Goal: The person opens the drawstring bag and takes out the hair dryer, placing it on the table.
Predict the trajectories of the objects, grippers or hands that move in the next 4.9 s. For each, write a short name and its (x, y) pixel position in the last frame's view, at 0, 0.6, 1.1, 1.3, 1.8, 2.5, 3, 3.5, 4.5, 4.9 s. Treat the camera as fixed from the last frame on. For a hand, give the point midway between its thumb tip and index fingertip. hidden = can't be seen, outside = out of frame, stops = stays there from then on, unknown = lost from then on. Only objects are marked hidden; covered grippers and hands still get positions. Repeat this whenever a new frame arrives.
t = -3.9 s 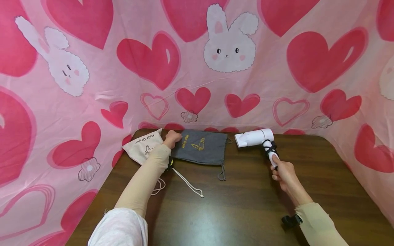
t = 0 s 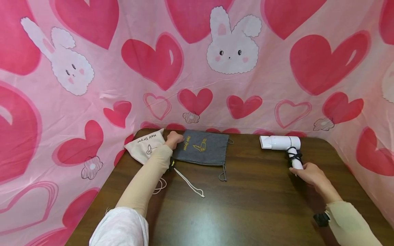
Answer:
gray drawstring bag: (202, 148) (202, 148) (202, 148) (202, 148) (202, 148) (203, 148) (202, 148) (206, 148) (225, 146) (225, 146)
left hand: (179, 138) (181, 140) (182, 140) (181, 140) (183, 138) (193, 155) (193, 164) (198, 168) (220, 168) (221, 168)
right hand: (299, 172) (298, 175) (298, 175) (298, 174) (302, 165) (245, 162) (218, 172) (222, 173) (243, 168) (241, 171)

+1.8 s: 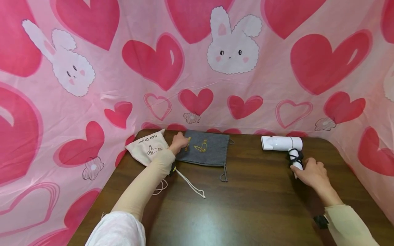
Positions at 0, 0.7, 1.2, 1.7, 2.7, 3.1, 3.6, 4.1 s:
gray drawstring bag: (203, 148) (204, 149) (203, 148) (207, 149) (226, 146) stops
left hand: (184, 138) (194, 155) (194, 165) (199, 169) (221, 168) (222, 168) (219, 167) (201, 169)
right hand: (303, 165) (246, 163) (219, 172) (223, 174) (244, 168) (242, 171) (236, 181) (231, 184)

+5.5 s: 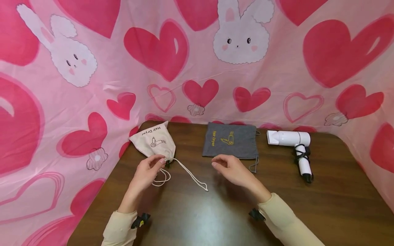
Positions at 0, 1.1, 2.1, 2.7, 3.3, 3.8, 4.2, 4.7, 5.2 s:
beige drawstring bag: (155, 141) (155, 141) (155, 141) (155, 142) (157, 142) (157, 145) (158, 146) (162, 150) (163, 151)
left hand: (163, 160) (156, 162) (157, 163) (157, 162) (160, 165) (163, 168) (165, 169) (171, 174) (174, 173)
right hand: (212, 165) (199, 158) (197, 161) (196, 162) (194, 163) stops

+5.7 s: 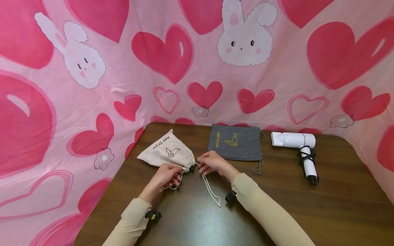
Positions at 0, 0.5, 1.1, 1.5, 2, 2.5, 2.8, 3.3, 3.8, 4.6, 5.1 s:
beige drawstring bag: (169, 151) (169, 151) (169, 152) (169, 151) (172, 150) (177, 147) stops
left hand: (181, 173) (183, 170) (185, 170) (186, 168) (189, 165) (193, 165) (193, 166) (195, 166) (194, 168) (191, 171) (194, 169)

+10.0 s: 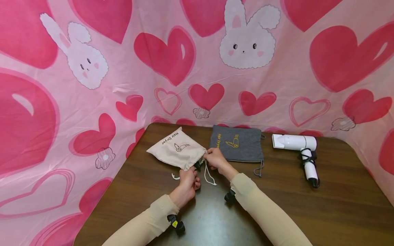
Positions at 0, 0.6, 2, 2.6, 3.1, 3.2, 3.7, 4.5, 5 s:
left hand: (192, 169) (192, 170) (187, 176) (184, 176) (183, 175) (184, 175) (192, 169) (187, 172) (182, 173)
right hand: (204, 158) (205, 158) (209, 155) (210, 154) (208, 152) (208, 151) (207, 152) (212, 149) (214, 148)

